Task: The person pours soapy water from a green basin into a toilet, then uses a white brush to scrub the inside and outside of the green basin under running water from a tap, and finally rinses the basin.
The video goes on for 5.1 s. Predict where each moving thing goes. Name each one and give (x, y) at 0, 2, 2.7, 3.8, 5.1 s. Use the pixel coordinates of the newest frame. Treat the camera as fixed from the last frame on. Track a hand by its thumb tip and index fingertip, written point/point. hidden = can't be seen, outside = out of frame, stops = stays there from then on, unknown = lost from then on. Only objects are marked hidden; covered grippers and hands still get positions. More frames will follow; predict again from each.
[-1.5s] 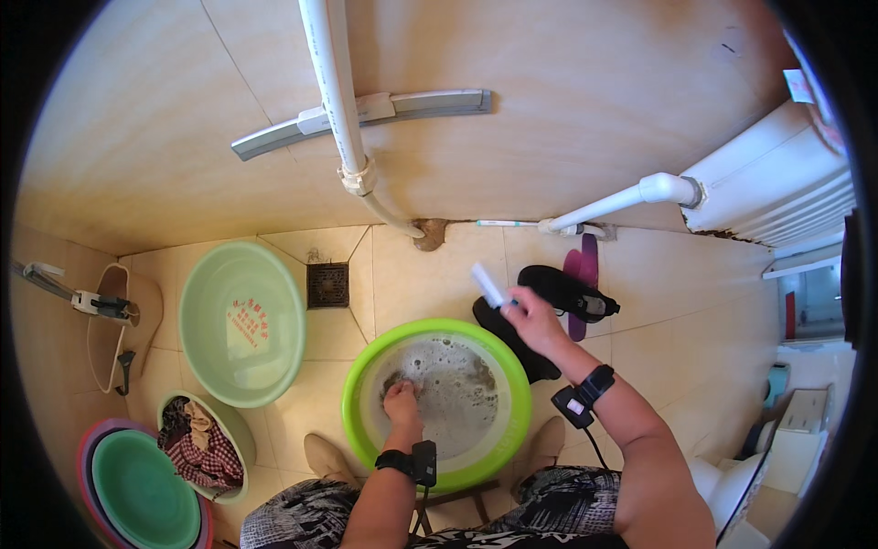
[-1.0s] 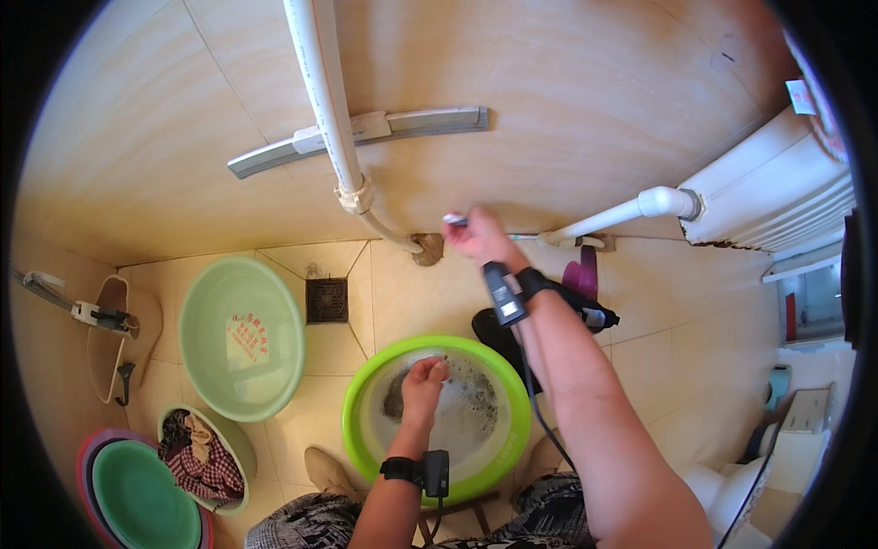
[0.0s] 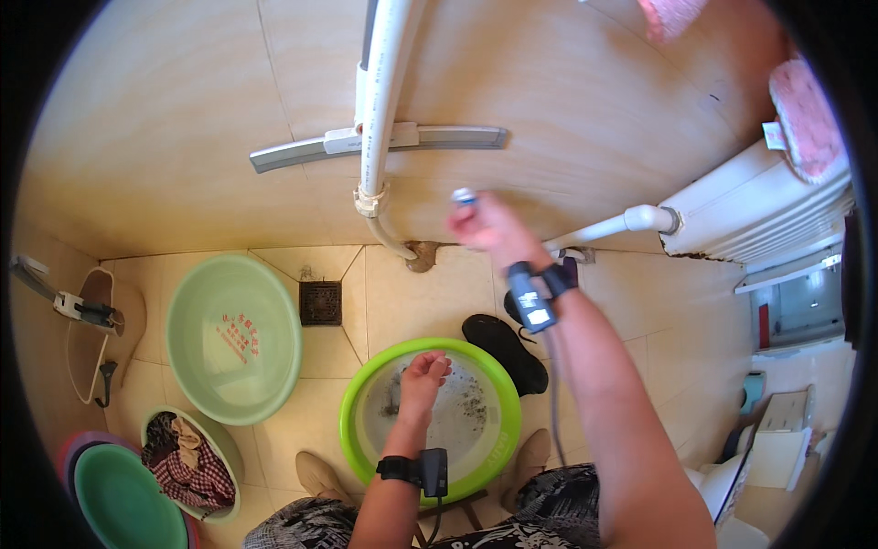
bright green basin with frog print: (431, 420) (431, 420) (431, 420) (420, 425) (621, 476)
white scrub brush with blue handle: (464, 199) (461, 277) (413, 318) (492, 415) (659, 486)
left hand: (443, 357)/(445, 356) (413, 359)/(420, 358) (404, 368)/(409, 365) (349, 430)/(340, 439) (581, 460)/(567, 448)
right hand: (468, 199)/(463, 197) (462, 294)/(470, 286) (426, 321)/(430, 314) (497, 425)/(507, 403) (655, 487)/(657, 492)

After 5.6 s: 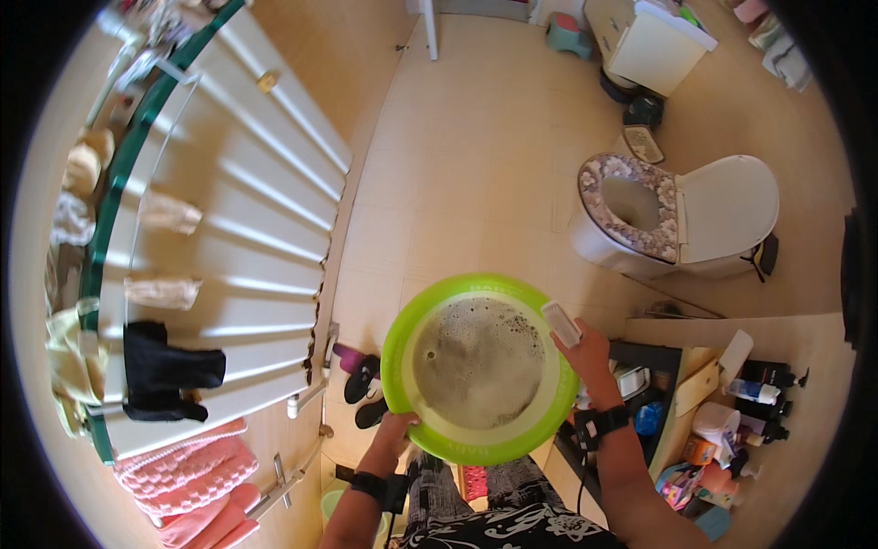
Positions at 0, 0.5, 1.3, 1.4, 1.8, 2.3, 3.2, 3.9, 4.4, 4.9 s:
bright green basin with frog print: (479, 369) (532, 272) (538, 202) (541, 197) (581, 195) (636, 212) (620, 202) (643, 201) (601, 180) (381, 244)
white scrub brush with blue handle: (567, 329) (634, 253) (613, 264) (623, 262) (697, 254) (743, 257) (639, 263) (634, 263) (669, 223) (443, 158)
toilet seat with floral cover and black underside: (630, 206) (630, 206) (628, 202) (635, 196) (689, 185) (728, 201) (725, 201) (725, 201) (725, 201) hidden
left hand: (416, 418)/(416, 409) (463, 325)/(466, 315) (486, 227)/(484, 222) (487, 222)/(486, 215) (518, 209)/(520, 204) (582, 216)/(582, 212) (606, 160)/(598, 162) (666, 156)/(647, 149) (548, 187)/(543, 194) (405, 342)/(403, 336)
right hand: (554, 339)/(571, 325) (616, 244)/(609, 247) (608, 252)/(598, 247) (618, 248)/(608, 243) (700, 247)/(688, 236) (746, 245)/(737, 243) (633, 263)/(629, 267) (630, 264)/(624, 274) (656, 225)/(665, 217) (463, 165)/(443, 154)

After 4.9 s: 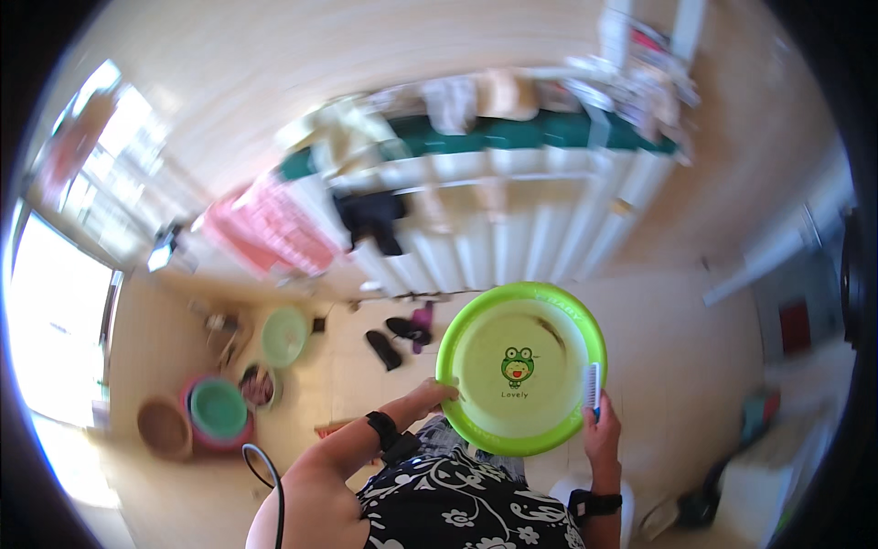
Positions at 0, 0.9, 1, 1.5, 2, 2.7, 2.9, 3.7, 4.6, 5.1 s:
bright green basin with frog print: (521, 368) (268, 342) (257, 340) (219, 332) (202, 316) (204, 313) (202, 314) (204, 315) (201, 311) (198, 323)
white scrub brush with blue handle: (594, 394) (280, 347) (262, 349) (218, 332) (201, 316) (202, 315) (200, 317) (206, 289) (203, 280) (200, 287)
left hand: (456, 396)/(460, 390) (278, 385)/(285, 381) (269, 379)/(275, 375) (231, 364)/(236, 364) (207, 349)/(213, 348) (205, 347)/(211, 346) (203, 346)/(209, 346) (204, 346)/(210, 346) (201, 343)/(208, 342) (203, 355)/(207, 353)
right hand: (591, 410)/(598, 393) (288, 348)/(285, 341) (272, 344)/(270, 338) (196, 289)/(202, 297) (169, 273)/(173, 285) (195, 280)/(197, 286) (199, 280)/(202, 284) (208, 291)/(210, 293) (205, 281)/(211, 281) (202, 285)/(208, 283)

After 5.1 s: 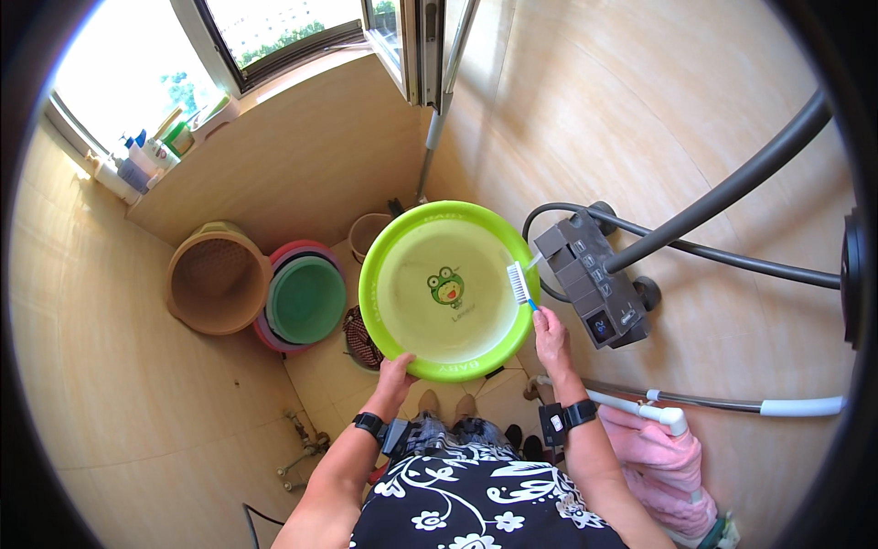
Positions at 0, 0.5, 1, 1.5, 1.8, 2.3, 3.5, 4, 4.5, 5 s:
bright green basin with frog print: (447, 291) (479, 318) (474, 323) (467, 327) (491, 331) (499, 336) (491, 305) (494, 313) (479, 325) (488, 326)
white scrub brush with blue handle: (524, 292) (535, 299) (528, 299) (526, 302) (535, 291) (539, 297) (558, 356) (552, 366) (546, 372) (547, 375)
left hand: (414, 353)/(415, 344) (435, 354)/(437, 352) (432, 358)/(434, 357) (425, 364)/(426, 360) (445, 361)/(445, 360) (453, 363)/(454, 361) (433, 333)/(434, 329) (443, 293)/(431, 283) (534, 260)/(532, 263) (542, 273)/(552, 272)
right hand: (539, 311)/(540, 307) (542, 314)/(539, 315) (538, 312)/(529, 317) (537, 317)/(528, 315) (543, 309)/(545, 297) (547, 315)/(545, 305) (537, 355)/(539, 352) (528, 364)/(530, 355) (519, 373)/(522, 365) (523, 372)/(525, 365)

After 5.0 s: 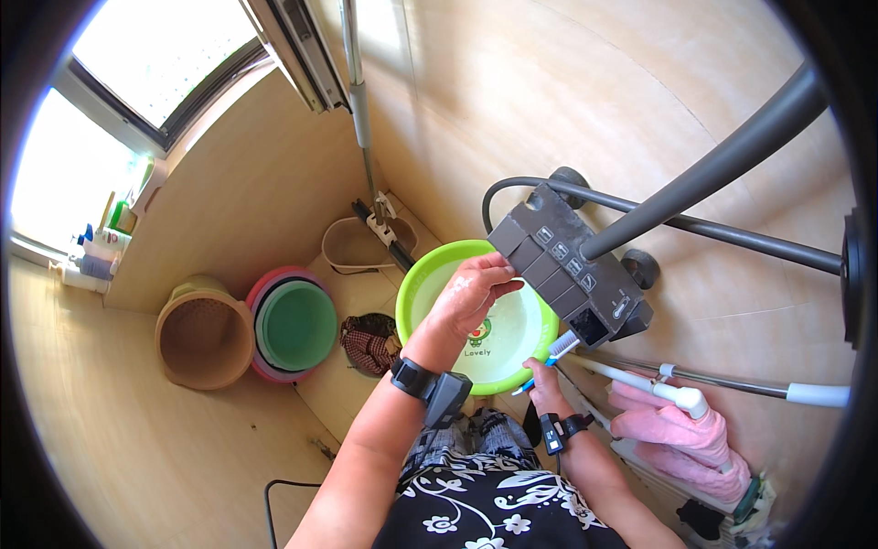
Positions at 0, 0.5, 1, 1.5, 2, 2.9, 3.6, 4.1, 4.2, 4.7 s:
bright green basin with frog print: (477, 320) (419, 341) (376, 369) (427, 502) outside outside outside outside outside outside
white scrub brush with blue handle: (551, 358) (517, 357) (467, 316) (425, 434) outside outside outside outside outside outside
left hand: (513, 268)/(525, 264) (347, 347)/(326, 338) (346, 428)/(348, 424) (421, 540)/(419, 537) outside outside outside outside outside outside
right hand: (525, 361)/(527, 352) (490, 370)/(490, 359) (452, 345)/(444, 331) (441, 452)/(440, 450) outside outside outside outside outside outside

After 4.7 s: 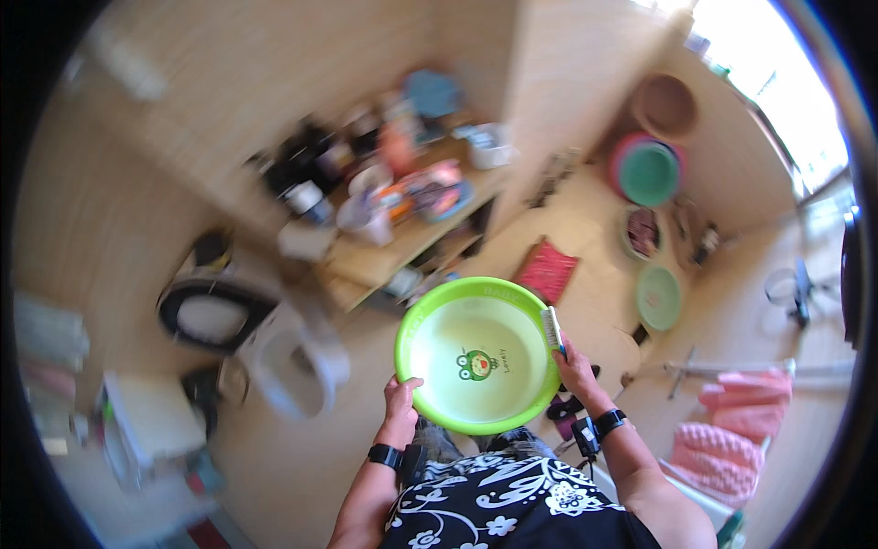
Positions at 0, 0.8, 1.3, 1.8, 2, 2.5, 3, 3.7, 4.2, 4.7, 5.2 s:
bright green basin with frog print: (479, 355) (704, 279) (739, 267) (749, 270) (748, 266) (740, 279) (735, 298) (728, 289) (743, 262) (752, 251) (758, 250)
white scrub brush with blue handle: (557, 339) (690, 293) (733, 273) (743, 271) (742, 267) (741, 275) (738, 298) (733, 286) (745, 254) (749, 242) (758, 262)
left hand: (421, 381)/(416, 367) (677, 250)/(675, 246) (725, 240)/(723, 237) (738, 233)/(735, 236) (739, 230)/(736, 234) (737, 242)/(735, 247) (738, 263)/(732, 265) (760, 291)/(758, 290) (751, 231)/(750, 234) (752, 218)/(753, 217) (747, 223)/(747, 222)
right hand: (556, 354)/(560, 332) (688, 300)/(687, 297) (774, 280)/(768, 277) (786, 274)/(777, 270) (783, 277)/(776, 273) (745, 327)/(748, 344) (732, 335)/(727, 336) (731, 325)/(729, 327) (748, 309)/(744, 315) (734, 288)/(740, 305) (767, 282)/(762, 280)

